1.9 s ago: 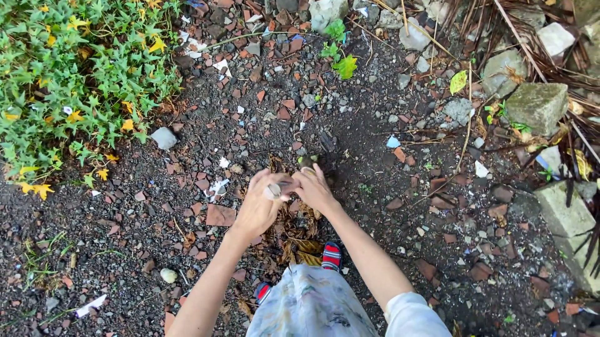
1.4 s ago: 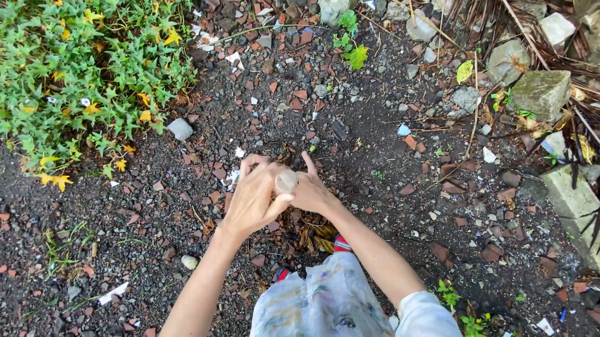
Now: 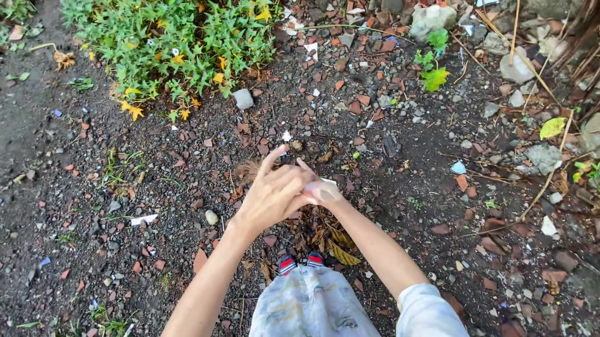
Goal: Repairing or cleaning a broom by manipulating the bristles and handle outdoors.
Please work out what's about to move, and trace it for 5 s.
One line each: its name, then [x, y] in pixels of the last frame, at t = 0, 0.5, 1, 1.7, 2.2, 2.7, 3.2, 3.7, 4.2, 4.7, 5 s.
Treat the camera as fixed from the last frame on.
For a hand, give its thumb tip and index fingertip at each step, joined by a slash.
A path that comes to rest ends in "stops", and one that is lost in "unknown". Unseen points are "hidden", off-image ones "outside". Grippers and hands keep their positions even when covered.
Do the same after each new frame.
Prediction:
broom with red patterned handle: [317, 191] [280, 182] [330, 189] [314, 187] [268, 182] [327, 189] [341, 212] [341, 204] [338, 176] [342, 187] [357, 199]
pile of dry brown leaves: [317, 232] [299, 224] [269, 180] stops
left hand: [318, 201]/[311, 180] [284, 191]/[280, 180] [326, 191]/[329, 183] [320, 201]/[314, 189] [274, 207]/[271, 180] [319, 203]/[323, 195] [340, 227]/[347, 207] [336, 218]/[345, 197] [347, 199]/[346, 185] [349, 205]/[357, 184] [343, 211]/[362, 198]
right hand: [296, 187]/[293, 165] [299, 183]/[300, 181] [345, 203]/[346, 200] [312, 197]/[317, 200] [285, 183]/[290, 181] [348, 198]/[343, 185] [350, 213]/[354, 206] [351, 209]/[352, 205] [333, 196]/[331, 187] [359, 180]/[359, 177] [364, 194]/[361, 186]

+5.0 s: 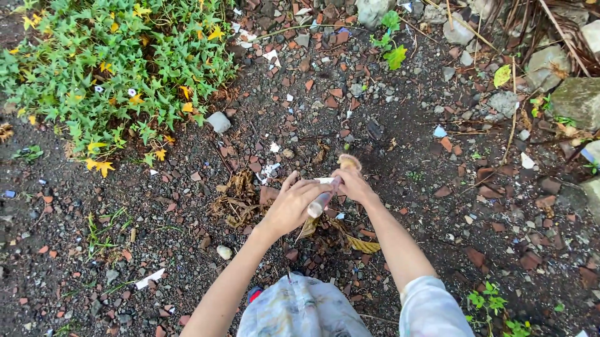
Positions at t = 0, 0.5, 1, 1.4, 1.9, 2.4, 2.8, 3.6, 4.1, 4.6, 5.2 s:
broom with red patterned handle: [329, 191] [281, 176] [340, 166] [361, 130] [345, 162] [364, 123] [340, 162] [359, 151] [380, 145] [339, 159] [247, 191]
pile of dry brown leaves: [238, 198] [238, 198] [238, 198] [238, 198] [238, 198] [238, 198] [238, 198] [238, 198] [238, 198] [238, 198] [232, 179]
left hand: [316, 204]/[329, 187] [278, 184]/[277, 172] [311, 200]/[311, 175] [292, 197]/[291, 178] [287, 210]/[286, 194] [283, 202]/[282, 187] [284, 204]/[282, 188] [282, 197]/[281, 181] [284, 198]/[283, 183] [281, 194]/[279, 169] [243, 202]/[238, 190]
right hand: [338, 186]/[333, 178] [307, 177]/[305, 179] [327, 168]/[330, 171] [333, 153]/[334, 148] [334, 167]/[331, 164] [340, 139]/[340, 132] [329, 162]/[328, 163] [344, 147]/[345, 151] [356, 156]/[355, 155] [337, 164]/[336, 159] [261, 197]/[261, 189]

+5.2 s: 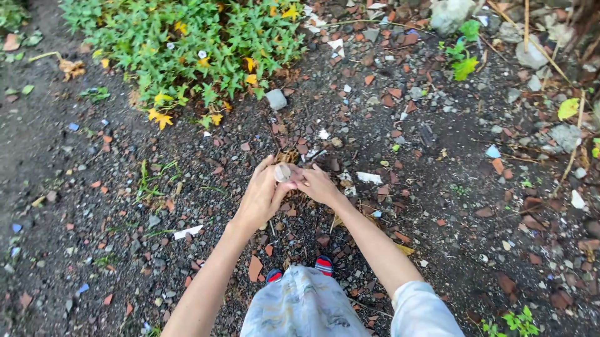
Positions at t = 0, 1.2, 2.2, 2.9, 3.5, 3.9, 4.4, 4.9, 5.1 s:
broom with red patterned handle: [289, 174] [275, 184] [233, 187] [373, 194] [356, 216] [328, 208] [302, 189] [383, 208] [433, 232]
pile of dry brown leaves: [284, 159] [196, 186] [209, 170] [238, 167] stops
left hand: [294, 184]/[291, 171] [269, 195]/[273, 187] [229, 203]/[211, 189] [368, 204]/[364, 203] [371, 237]/[368, 218] [333, 222]/[327, 205] [307, 206]/[297, 188] [378, 221]/[383, 207] [384, 229]/[397, 211]
right hand: [296, 183]/[296, 175] [290, 188]/[289, 182] [254, 176]/[255, 172] [385, 204]/[392, 196] [355, 220]/[357, 213] [306, 198]/[305, 174] [315, 182]/[315, 178] [396, 216]/[396, 210] [423, 243]/[425, 242]

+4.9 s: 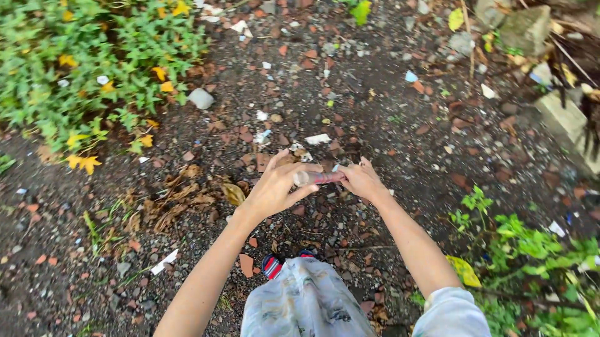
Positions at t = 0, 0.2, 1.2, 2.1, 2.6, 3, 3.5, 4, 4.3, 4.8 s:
broom with red patterned handle: [325, 178] [380, 182] [383, 165] [380, 150] [387, 149] [391, 130] [362, 144] [384, 122] [346, 137] [359, 133]
left hand: [317, 190]/[318, 177] [329, 196]/[335, 176] [345, 181]/[344, 167] [342, 180]/[343, 166] [330, 178]/[330, 161] [319, 178]/[319, 161] [313, 180]/[311, 163] [307, 181]/[305, 163] [306, 181]/[304, 164] [300, 186]/[299, 166]
right hand: [344, 181]/[341, 176] [375, 194]/[377, 193] [387, 174]/[390, 168] [385, 166]/[388, 163] [353, 167]/[353, 164] [363, 144]/[364, 137] [352, 156]/[352, 152] [357, 139]/[359, 135] [351, 146]/[348, 140] [335, 151]/[334, 148]

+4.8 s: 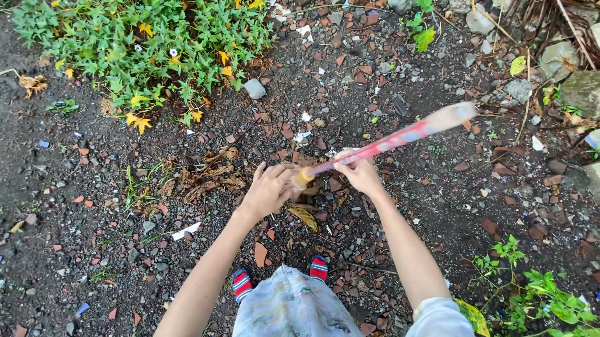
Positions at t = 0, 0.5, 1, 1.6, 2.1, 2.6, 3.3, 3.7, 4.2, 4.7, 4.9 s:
broom with red patterned handle: [364, 153] [364, 146] [356, 158] [346, 159] [310, 182] [294, 193] [320, 176] [332, 180] [334, 164] [332, 169] [339, 177]
left hand: [290, 192]/[294, 171] [294, 188]/[295, 171] [289, 192]/[288, 174] [286, 189]/[285, 164] [311, 203]/[308, 176] [303, 201]/[298, 191] [320, 191]/[317, 172] [328, 185]/[335, 172] [338, 175]/[333, 158] [334, 183]/[322, 171] [341, 188]/[333, 176]
right hand: [336, 166]/[336, 162] [344, 155]/[347, 146] [338, 167]/[341, 164] [325, 166]/[328, 158] [317, 180]/[319, 174] [303, 192]/[305, 184] [332, 172]/[332, 167] [339, 180]/[340, 171] [322, 179]/[322, 170] [339, 166]/[340, 160] [344, 175]/[343, 173]

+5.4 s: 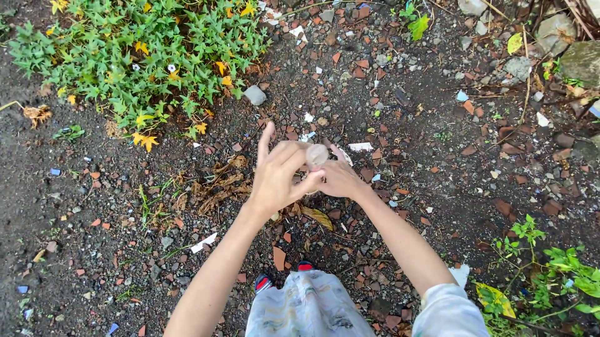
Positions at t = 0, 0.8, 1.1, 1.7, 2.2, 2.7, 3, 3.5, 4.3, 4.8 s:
broom with red patterned handle: [317, 159] [316, 178] [298, 176] [303, 192] [297, 207] [275, 202] [317, 202] [348, 186] [399, 196] [399, 199]
left hand: [323, 172]/[310, 160] [314, 186]/[315, 168] [304, 185]/[293, 169] [296, 207]/[295, 196] [293, 221]/[287, 201] [261, 220]/[258, 210] [303, 214]/[306, 203] [309, 207]/[310, 176] [319, 218]/[326, 202] [326, 218]/[331, 205]
right hand: [307, 181]/[304, 173] [318, 173]/[312, 164] [294, 183]/[292, 177] [316, 188]/[319, 181] [282, 203]/[276, 195] [299, 196]/[297, 190] [334, 204]/[336, 198] [334, 200]/[337, 200] [376, 202]/[378, 199] [378, 194]/[384, 196]

